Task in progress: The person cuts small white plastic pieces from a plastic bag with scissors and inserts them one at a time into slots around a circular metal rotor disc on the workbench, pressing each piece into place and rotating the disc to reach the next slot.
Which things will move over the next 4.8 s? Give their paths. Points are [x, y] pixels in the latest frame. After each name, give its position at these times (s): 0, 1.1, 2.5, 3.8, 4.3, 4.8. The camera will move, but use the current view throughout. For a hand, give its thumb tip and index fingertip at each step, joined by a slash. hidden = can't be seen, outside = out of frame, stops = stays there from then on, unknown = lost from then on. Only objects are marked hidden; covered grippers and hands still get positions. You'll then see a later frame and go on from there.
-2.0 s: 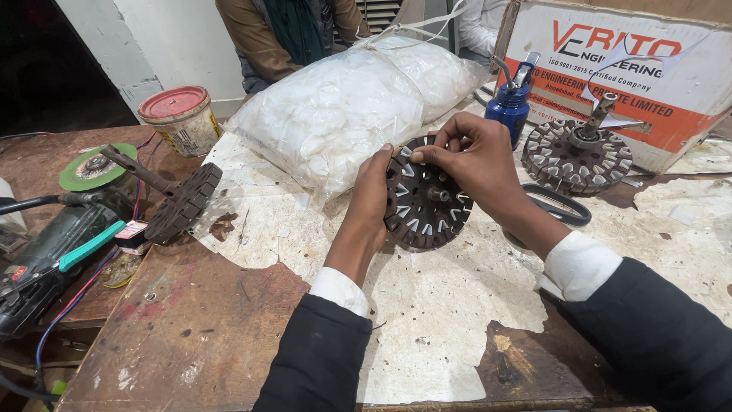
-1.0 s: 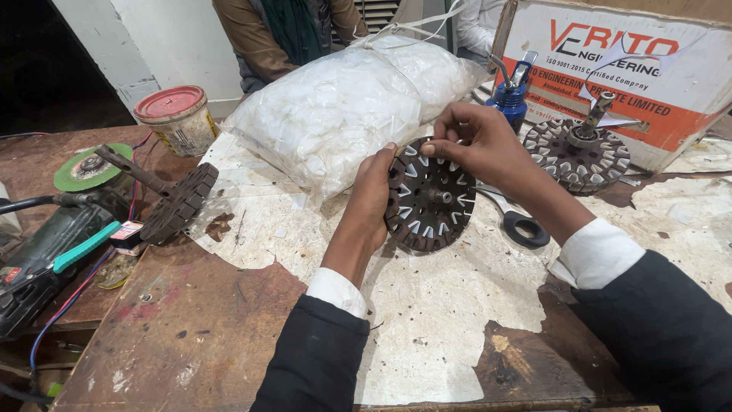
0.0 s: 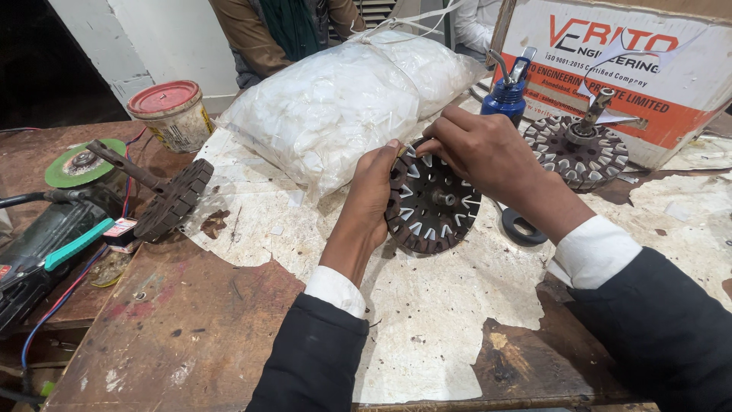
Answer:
slotted metal rotor disc with white inserts: [432, 198] [435, 196] [394, 170] [400, 172] [401, 170] [406, 167]
black-handled scissors: [515, 220] [515, 220] [444, 148] [445, 129] [464, 132] [471, 132]
left hand: [396, 139]/[413, 151] [404, 132]/[409, 161] [394, 135]/[376, 139] [400, 130]/[392, 128] [401, 133]/[392, 136] [408, 136]/[402, 137]
right hand: [422, 152]/[441, 141] [434, 141]/[432, 133] [454, 104]/[434, 150] [450, 213]/[456, 114] [481, 219]/[486, 125] [498, 220]/[508, 133]

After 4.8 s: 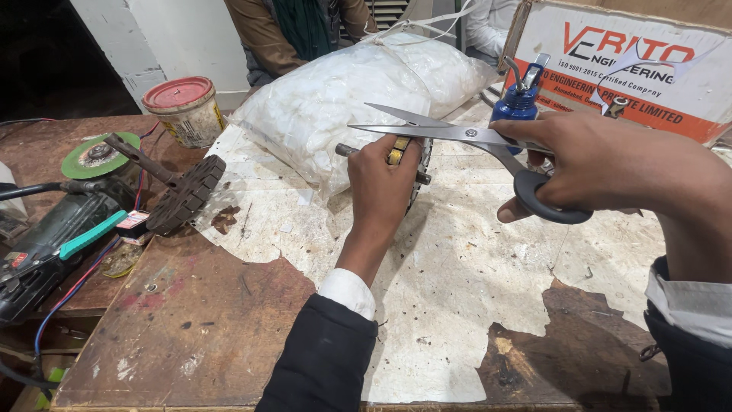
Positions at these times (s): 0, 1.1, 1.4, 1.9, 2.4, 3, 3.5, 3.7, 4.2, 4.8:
slotted metal rotor disc with white inserts: [414, 169] [419, 160] [420, 160] [436, 154] [412, 160] [420, 158] [425, 158] [433, 158] [432, 157] [437, 203]
black-handled scissors: [483, 137] [484, 138] [486, 138] [489, 128] [484, 139] [492, 144] [492, 141] [493, 144] [486, 148] [510, 208]
left hand: [418, 138]/[411, 139] [425, 141]/[417, 145] [426, 143]/[422, 144] [445, 154]/[439, 156] [415, 138]/[413, 149] [428, 141]/[420, 153] [438, 149]/[431, 153] [444, 151]/[438, 153] [438, 142]/[431, 131] [423, 153]/[435, 165]
right hand: [505, 225]/[518, 138] [515, 215]/[527, 141] [556, 197]/[527, 132] [499, 215]/[519, 163] [503, 230]/[536, 138] [502, 234]/[532, 151] [505, 237]/[544, 158] [505, 233]/[558, 179] [484, 202]/[508, 171] [466, 151]/[460, 134]

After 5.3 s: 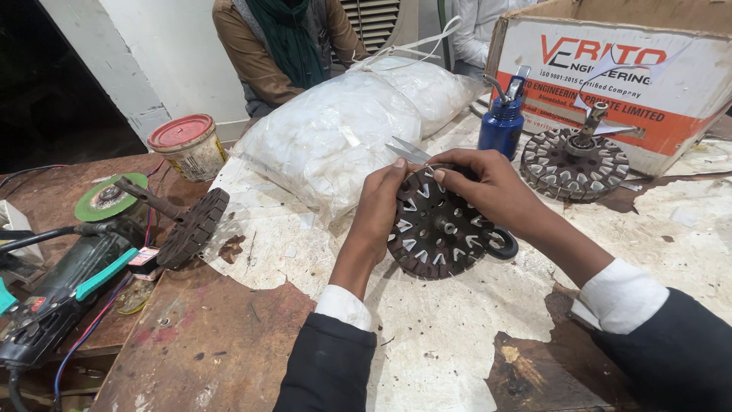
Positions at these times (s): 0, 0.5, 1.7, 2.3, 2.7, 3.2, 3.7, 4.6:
slotted metal rotor disc with white inserts: [440, 224] [440, 223] [450, 248] [450, 250] [449, 251] [451, 249] [448, 251] [452, 229]
left hand: [399, 159]/[426, 174] [403, 162]/[425, 170] [433, 182]/[443, 185] [428, 185]/[433, 190] [428, 186]/[429, 196] [433, 192]/[443, 192] [427, 187]/[434, 191] [430, 182]/[437, 175]
right hand: [437, 176]/[427, 170] [438, 177]/[429, 168] [455, 192]/[452, 182] [453, 195]/[452, 183] [453, 197]/[450, 184] [454, 192]/[454, 182] [450, 195]/[450, 184] [450, 173]/[446, 165]

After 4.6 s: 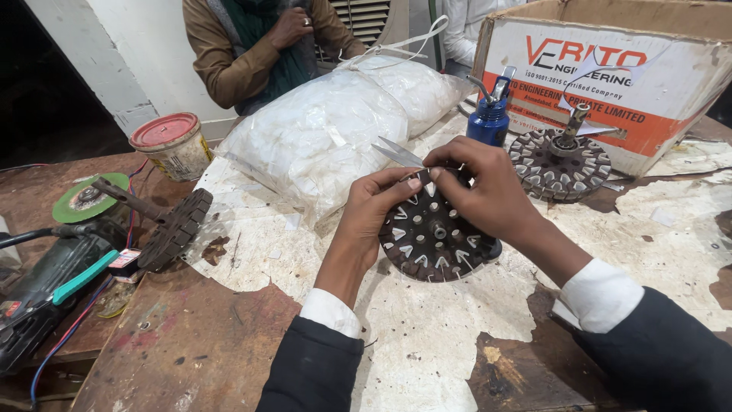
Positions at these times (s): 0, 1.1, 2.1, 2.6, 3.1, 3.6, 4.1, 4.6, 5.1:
small white plastic piece: [291, 222] [291, 222] [291, 222] [291, 222] [291, 222] [291, 222] [303, 200] [315, 177] [328, 155]
left hand: [417, 182]/[424, 175] [404, 174]/[416, 183] [407, 162]/[419, 184] [411, 159]/[416, 190] [407, 156]/[410, 192] [401, 162]/[402, 193] [289, 185]/[274, 181] [297, 234]/[291, 231] [318, 162]/[328, 157]
right hand: [437, 173]/[433, 165] [434, 209]/[421, 177] [443, 161]/[436, 184] [473, 145]/[428, 175] [456, 163]/[433, 177] [441, 176]/[427, 173] [441, 213]/[429, 177] [435, 225]/[423, 180] [430, 225]/[423, 180]

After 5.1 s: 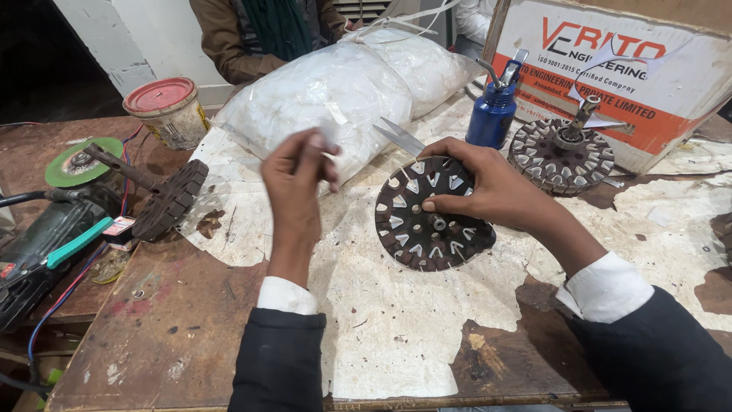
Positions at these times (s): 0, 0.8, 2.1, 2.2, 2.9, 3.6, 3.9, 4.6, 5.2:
slotted metal rotor disc with white inserts: [433, 214] [451, 188] stops
small white plastic piece: [327, 133] [372, 143] [426, 160] [425, 159] [410, 181] [422, 162] [410, 177] [348, 190] [347, 196]
left hand: [317, 139]/[327, 134] [367, 156]/[369, 142] [378, 155]/[380, 181] [381, 156]/[382, 182] [396, 174]/[387, 195] [303, 157]/[301, 156] [322, 174]/[308, 157] [322, 166]/[297, 150] [320, 165]/[314, 161]
right hand: [427, 209]/[422, 163] [451, 175]/[457, 139] [444, 156]/[430, 151] [445, 156]/[431, 150] [438, 203]/[422, 190] [438, 165]/[436, 159] [426, 182]/[417, 167] [361, 189]/[354, 180] [361, 193]/[351, 184]

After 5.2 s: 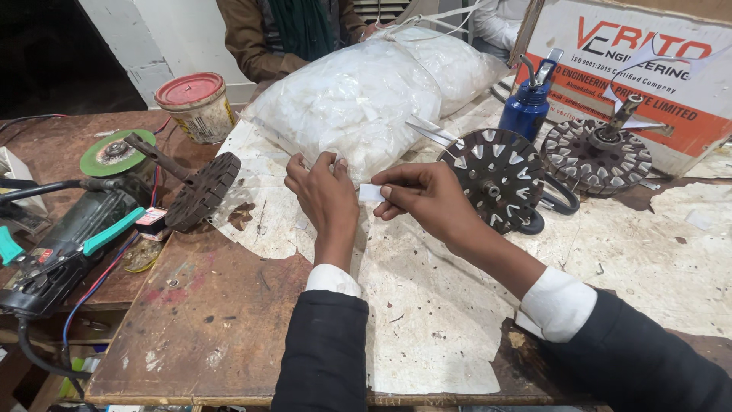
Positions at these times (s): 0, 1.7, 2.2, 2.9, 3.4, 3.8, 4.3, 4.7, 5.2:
small white plastic piece: [371, 193] [411, 166] [423, 163] [454, 167] [552, 74] [457, 142] [463, 137] [456, 138] [459, 154]
left hand: [342, 162]/[336, 158] [409, 165]/[405, 183] [418, 164]/[411, 175] [443, 158]/[435, 167] [424, 142]/[425, 140] [458, 140]/[454, 129] [454, 146]/[456, 124] [449, 143]/[446, 128] [457, 152]/[456, 144]
right hand: [385, 191]/[375, 182] [678, 19]/outside [632, 22]/[651, 5] [464, 164]/[453, 150] [555, 67]/[554, 62] [467, 150]/[461, 140] [472, 145]/[471, 126] [468, 148]/[465, 125] [473, 155]/[465, 147]

